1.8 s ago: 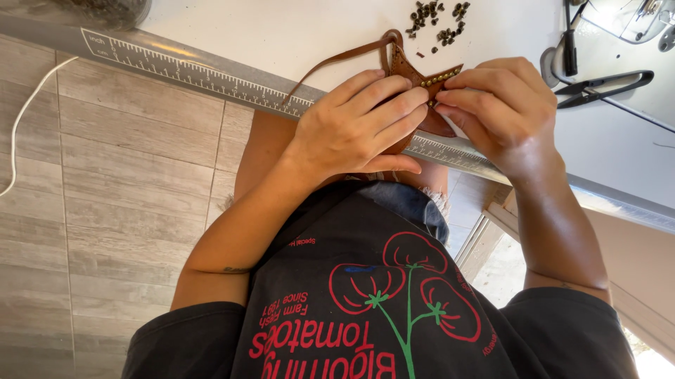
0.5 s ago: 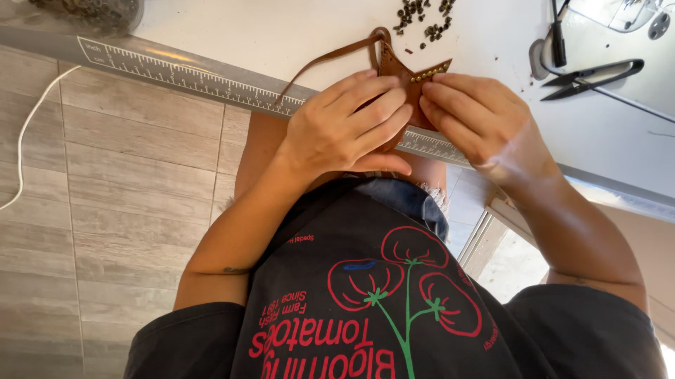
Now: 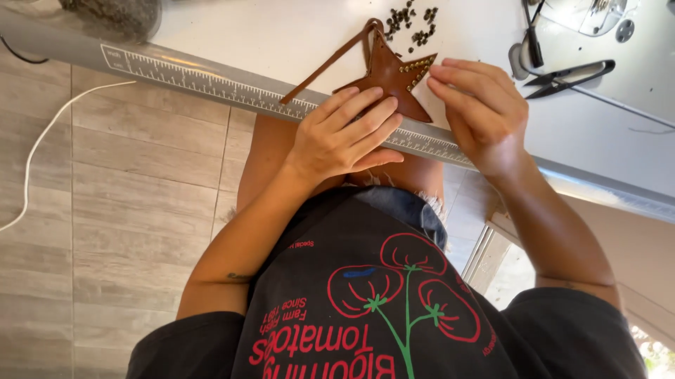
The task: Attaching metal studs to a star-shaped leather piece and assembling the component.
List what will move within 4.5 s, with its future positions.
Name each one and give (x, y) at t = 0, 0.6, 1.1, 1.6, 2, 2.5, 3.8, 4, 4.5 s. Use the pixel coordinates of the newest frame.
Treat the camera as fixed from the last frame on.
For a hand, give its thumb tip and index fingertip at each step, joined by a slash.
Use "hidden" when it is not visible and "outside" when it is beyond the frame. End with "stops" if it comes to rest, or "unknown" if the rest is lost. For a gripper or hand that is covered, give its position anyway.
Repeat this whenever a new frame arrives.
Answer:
brown leather star with strap: (388, 82) (389, 76) (387, 83) (384, 87) (384, 87) (385, 89) (355, 113) (345, 116) (333, 87)
left hand: (411, 152)/(402, 113) (409, 145)/(400, 110) (390, 155)/(354, 107) (397, 134)/(398, 109) (391, 132)/(382, 113) (363, 118)/(375, 96) (354, 121)/(336, 91) (350, 122)/(330, 100) (350, 106)/(324, 78)
right hand: (440, 92)/(427, 82) (411, 88)/(416, 93) (423, 91)/(418, 74) (435, 94)/(442, 54) (434, 94)/(437, 62) (451, 72)/(454, 50) (381, 138)/(388, 129) (379, 119)/(379, 133) (409, 41)/(414, 44)

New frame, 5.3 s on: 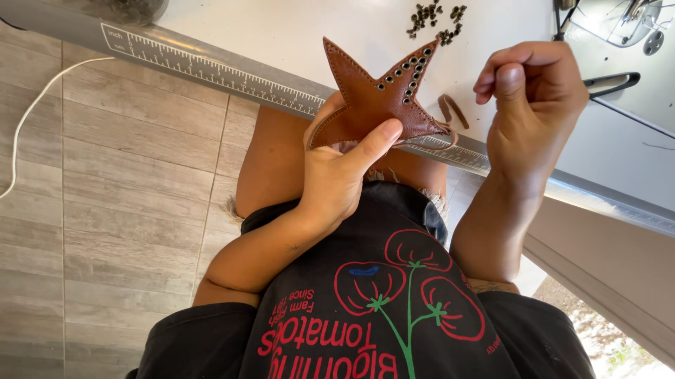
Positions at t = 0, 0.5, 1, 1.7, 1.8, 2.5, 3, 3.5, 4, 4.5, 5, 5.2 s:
brown leather star with strap: (376, 108) (387, 112) (403, 129) (439, 234) (443, 241) (447, 268) (445, 264) (444, 257) (439, 250) (442, 231) (444, 216) (439, 203)
small metal stud: hidden (460, 113) (440, 133) hidden hidden hidden hidden hidden hidden hidden hidden hidden
left hand: (392, 127)/(375, 102) (409, 126)/(390, 105) (422, 145)/(412, 125) (439, 237)/(453, 242) (444, 246)/(456, 254) (455, 269)/(459, 276) (449, 267)/(457, 266) (448, 254)/(443, 260) (451, 240)/(439, 250) (408, 193)/(441, 186) (461, 207)/(452, 197) (449, 192)/(436, 188)
right hand: (512, 59)/(502, 62) (464, 103)/(468, 112) (444, 127)/(454, 130) (495, 251)/(481, 208) (483, 218)/(485, 223) (506, 255)/(490, 260) (505, 234)/(488, 244) (485, 234)/(484, 239) (475, 227)/(479, 230) (498, 218)/(497, 225) (481, 214)/(469, 213) (474, 212)/(461, 208)

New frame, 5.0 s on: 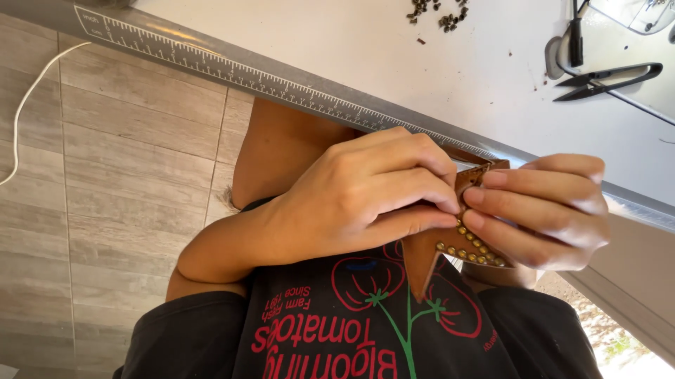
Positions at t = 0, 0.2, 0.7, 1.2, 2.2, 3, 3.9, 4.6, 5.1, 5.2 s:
brown leather star with strap: (443, 223) (438, 208) (424, 177) (412, 132) (368, 97) (364, 94) (381, 107) (385, 113) (391, 116) (393, 118)
small metal stud: hidden hidden hidden hidden hidden (448, 25) (416, 103) (429, 108) stops
left hand: (461, 216)/(452, 205) (449, 198)/(435, 193) (393, 127)/(378, 133) (407, 143)/(404, 129) (390, 106)/(393, 114) (388, 99)/(403, 100) (405, 113)/(407, 108) (413, 119)/(411, 107) (417, 120)/(415, 103) (418, 122)/(416, 105)
right hand: (482, 221)/(470, 219) (475, 217)/(461, 212) (499, 208)/(460, 197) (423, 121)/(432, 111) (486, 24)/(477, 23) (469, 21)/(452, 15) (426, 96)/(418, 86) (429, 106)/(442, 106) (444, 105)/(445, 106) (443, 110)/(445, 109)

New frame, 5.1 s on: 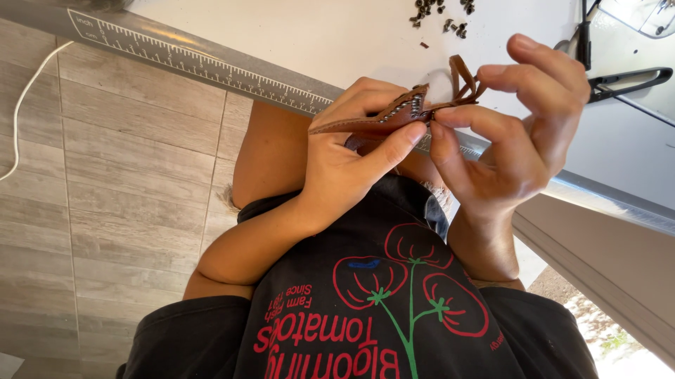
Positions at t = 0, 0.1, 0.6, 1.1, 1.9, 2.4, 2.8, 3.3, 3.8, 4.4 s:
brown leather star with strap: (392, 122) (394, 124) (395, 136) (387, 165) (354, 112) (375, 112) (386, 164) (390, 188) (379, 222) (393, 263)
small metal stud: (429, 116) (431, 119) (433, 136) hidden hidden hidden hidden hidden hidden hidden
small metal stud: hidden hidden hidden hidden (462, 38) (466, 119) (444, 162) (452, 187) hidden hidden
left hand: (419, 127)/(417, 110) (420, 129)/(418, 111) (429, 146)/(421, 125) (419, 173)/(420, 145) (384, 112)/(379, 115) (407, 127)/(400, 103) (424, 173)/(426, 147) (411, 194)/(441, 178) (404, 228)/(437, 216) (431, 275)/(437, 278)
right hand: (447, 113)/(448, 114) (446, 119)/(448, 117) (445, 132)/(449, 130) (431, 154)/(458, 167) (466, 37)/(476, 39) (476, 103)/(484, 107) (446, 172)/(458, 155) (449, 192)/(468, 183) (469, 230)/(491, 229) (474, 263)/(467, 261)

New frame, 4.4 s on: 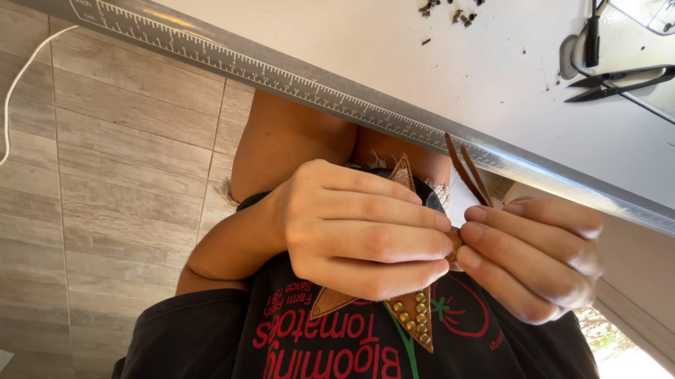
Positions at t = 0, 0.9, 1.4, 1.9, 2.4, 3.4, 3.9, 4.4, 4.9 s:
brown leather star with strap: (395, 258) (399, 235) (400, 241) (394, 196) (398, 175) (406, 191) (408, 207) (407, 206) (404, 187)
left hand: (436, 270)/(441, 273) (417, 280)/(440, 264) (425, 263)/(427, 273) (443, 212)/(423, 192) (442, 184)/(412, 170) (423, 198)/(440, 205) (420, 238)/(436, 241) (422, 239)/(436, 242) (421, 218)/(420, 219)
right hand: (476, 258)/(470, 257) (516, 257)/(510, 251) (474, 236)/(474, 231) (450, 228)/(485, 209) (459, 193)/(476, 177) (492, 189)/(485, 175) (480, 205)/(500, 202) (490, 213)/(492, 214) (462, 200)/(445, 203)

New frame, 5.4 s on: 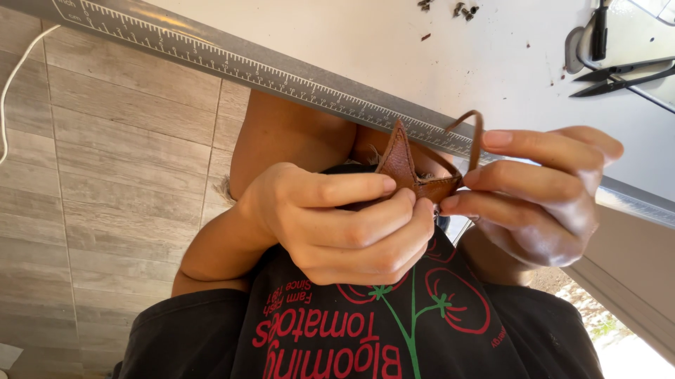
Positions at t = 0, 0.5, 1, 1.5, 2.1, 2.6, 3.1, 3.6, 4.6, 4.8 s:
brown leather star with strap: (401, 198) (400, 192) (388, 200) (375, 143) (346, 70) (351, 84) (387, 106) (471, 108) stops
left hand: (413, 251)/(427, 223) (416, 225)/(421, 220) (398, 195)/(405, 195) (394, 130)/(402, 133) (358, 79)/(371, 78) (336, 103)/(365, 89) (379, 137)/(390, 126) (494, 189)/(487, 114) (473, 166)/(486, 113) (477, 167)/(487, 113)
right hand: (481, 196)/(445, 194) (479, 207)/(450, 190) (454, 200)/(442, 188) (522, 22)/(510, 42) outside (442, 22)/(443, 35) (466, 82)/(470, 93) (532, 92)/(534, 97) (494, 87)/(499, 82) (501, 79)/(505, 87)

